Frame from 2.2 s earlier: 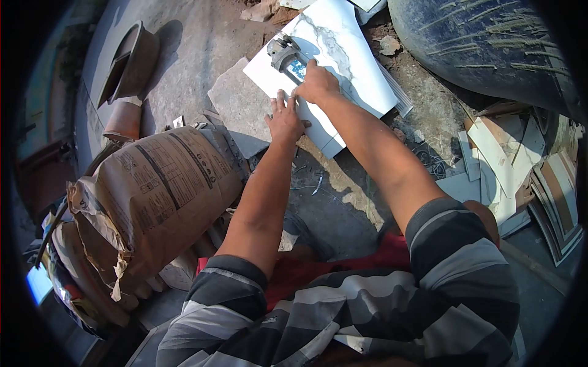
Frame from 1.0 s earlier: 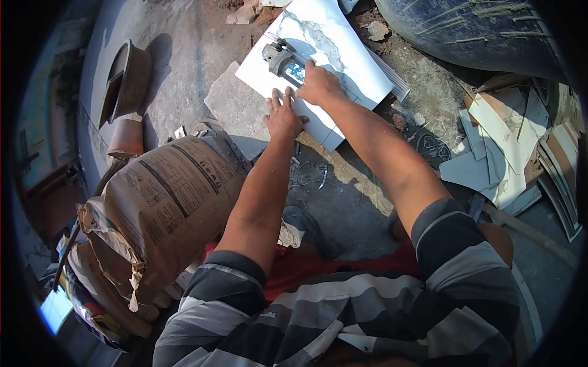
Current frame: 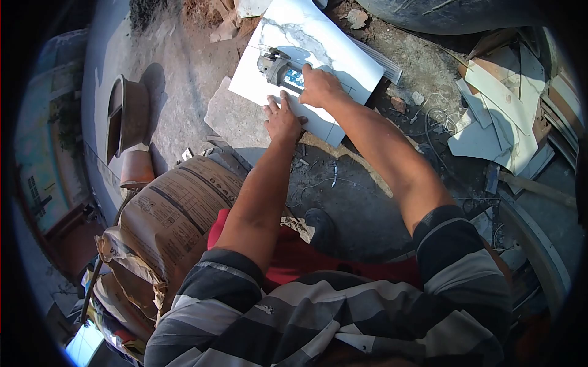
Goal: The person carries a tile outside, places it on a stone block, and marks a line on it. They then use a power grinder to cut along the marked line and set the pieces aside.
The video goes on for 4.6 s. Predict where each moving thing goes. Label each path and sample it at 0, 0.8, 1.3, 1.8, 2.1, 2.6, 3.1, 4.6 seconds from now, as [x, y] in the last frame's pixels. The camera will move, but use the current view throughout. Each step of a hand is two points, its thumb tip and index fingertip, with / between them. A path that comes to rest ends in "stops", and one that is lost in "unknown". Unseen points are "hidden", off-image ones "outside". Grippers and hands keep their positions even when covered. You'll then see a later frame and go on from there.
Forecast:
angle grinder with blue label: [285, 73] [292, 75] [299, 79] [306, 82] [309, 84] [316, 88] [323, 91] [344, 102]
right hand: [305, 98]/[310, 75] [314, 101]/[317, 77] [321, 103]/[324, 80] [327, 108]/[331, 83] [331, 110]/[335, 86] [338, 113]/[341, 88] [347, 116]/[347, 92] [365, 129]/[368, 108]

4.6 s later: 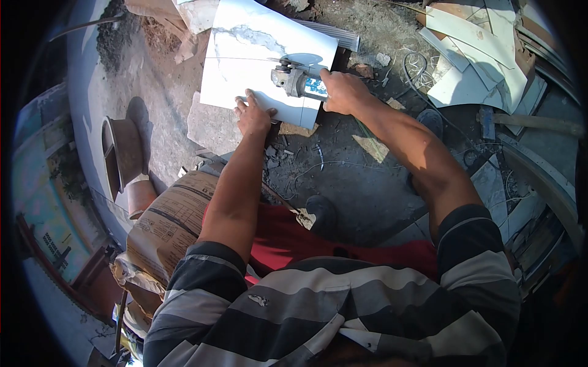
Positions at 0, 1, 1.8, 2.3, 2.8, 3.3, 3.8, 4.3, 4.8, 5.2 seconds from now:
angle grinder with blue label: [302, 83] [331, 89] [359, 95] [275, 62] [195, 72] [199, 71] stops
right hand: [331, 103]/[329, 82] [357, 112]/[356, 89] [387, 118]/[385, 92] [306, 89]/[306, 58] [215, 87]/[216, 63] stops

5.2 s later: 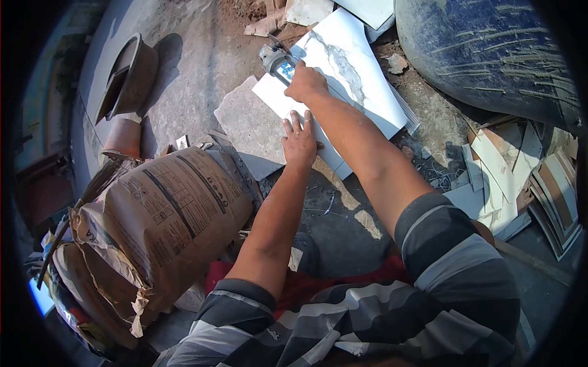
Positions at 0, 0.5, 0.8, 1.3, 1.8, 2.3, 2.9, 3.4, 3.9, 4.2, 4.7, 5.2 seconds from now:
angle grinder with blue label: [280, 64] [284, 67] [286, 68] [290, 71] [296, 75] [299, 77] [302, 80] [308, 86] [312, 89] [314, 91] [320, 95] [324, 100]
right hand: [290, 91]/[303, 70] [296, 95]/[307, 73] [298, 97]/[309, 75] [302, 100]/[313, 78] [307, 104]/[318, 82] [310, 107]/[322, 83] [312, 111]/[326, 88] [317, 115]/[331, 92] [321, 118]/[334, 96] [324, 120]/[337, 98] [330, 125]/[342, 103] [335, 130]/[347, 105]

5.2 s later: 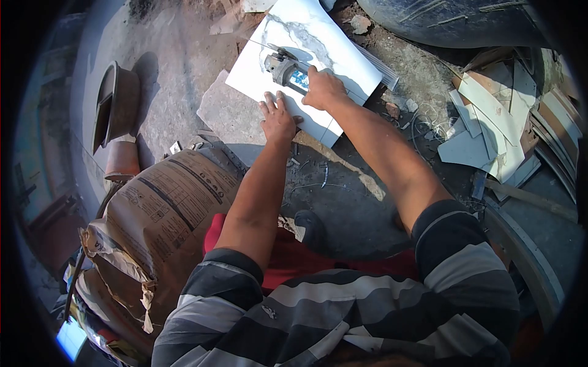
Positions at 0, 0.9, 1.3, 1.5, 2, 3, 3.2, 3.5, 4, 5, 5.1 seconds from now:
angle grinder with blue label: [291, 73] [301, 78] [305, 80] [308, 81] [312, 84] [322, 90] [324, 90] [326, 93] [332, 96] [343, 104] [344, 104]
right hand: [308, 100]/[316, 74] [320, 104]/[326, 82] [325, 108]/[331, 83] [327, 109]/[333, 84] [331, 113]/[336, 88] [339, 118]/[346, 94] [342, 120]/[347, 96] [345, 121]/[350, 98] [351, 124]/[355, 101] [360, 132]/[365, 110] [361, 133]/[366, 111]

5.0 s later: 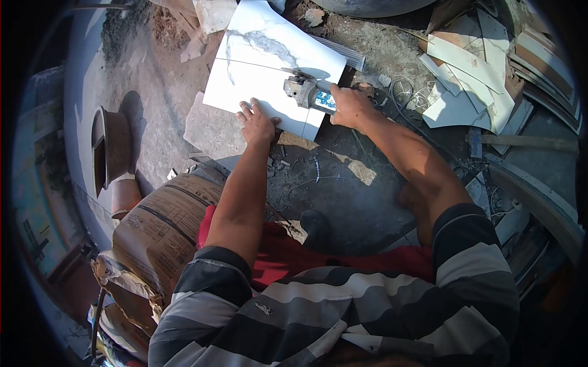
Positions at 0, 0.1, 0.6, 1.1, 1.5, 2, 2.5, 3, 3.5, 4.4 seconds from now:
angle grinder with blue label: [313, 95] [315, 95] [317, 96] [323, 98] [326, 99] [331, 100] [335, 103] [338, 104] stops
right hand: [336, 117]/[336, 94] [338, 117]/[338, 95] [341, 118]/[341, 96] [345, 121]/[347, 100] [348, 123]/[350, 101] [352, 124]/[353, 102] [355, 127]/[357, 104] [359, 128]/[361, 106] stops

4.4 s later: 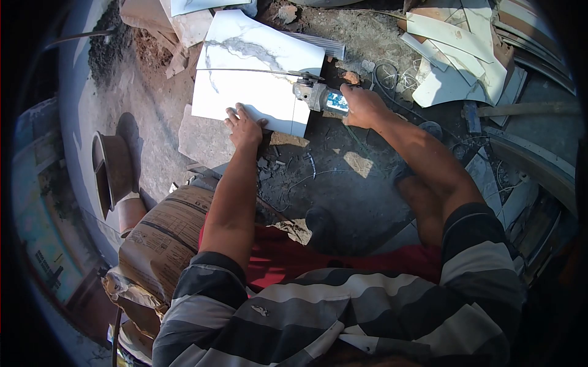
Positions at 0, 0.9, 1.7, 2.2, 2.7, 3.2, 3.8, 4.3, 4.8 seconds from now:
angle grinder with blue label: [325, 98] [335, 94] [390, 67] [389, 64] [401, 62] [400, 60] [402, 63] [406, 64] [410, 66]
white tile piece with thick grey vein: [256, 48] [256, 48] [256, 48] [256, 48] [250, 49] [209, 48] [167, 26] [182, 19] [198, 13]
left hand: [265, 122]/[237, 105] [264, 121]/[235, 104] [264, 122]/[236, 105] [316, 86]/[283, 64] [313, 66]/[300, 47] [223, 58]/[218, 38] [102, 10]/[114, 0] unknown
right hand: [347, 119]/[347, 96] [356, 115]/[356, 89] [415, 96]/[412, 65] [401, 94]/[401, 67] [408, 91]/[411, 63] stops

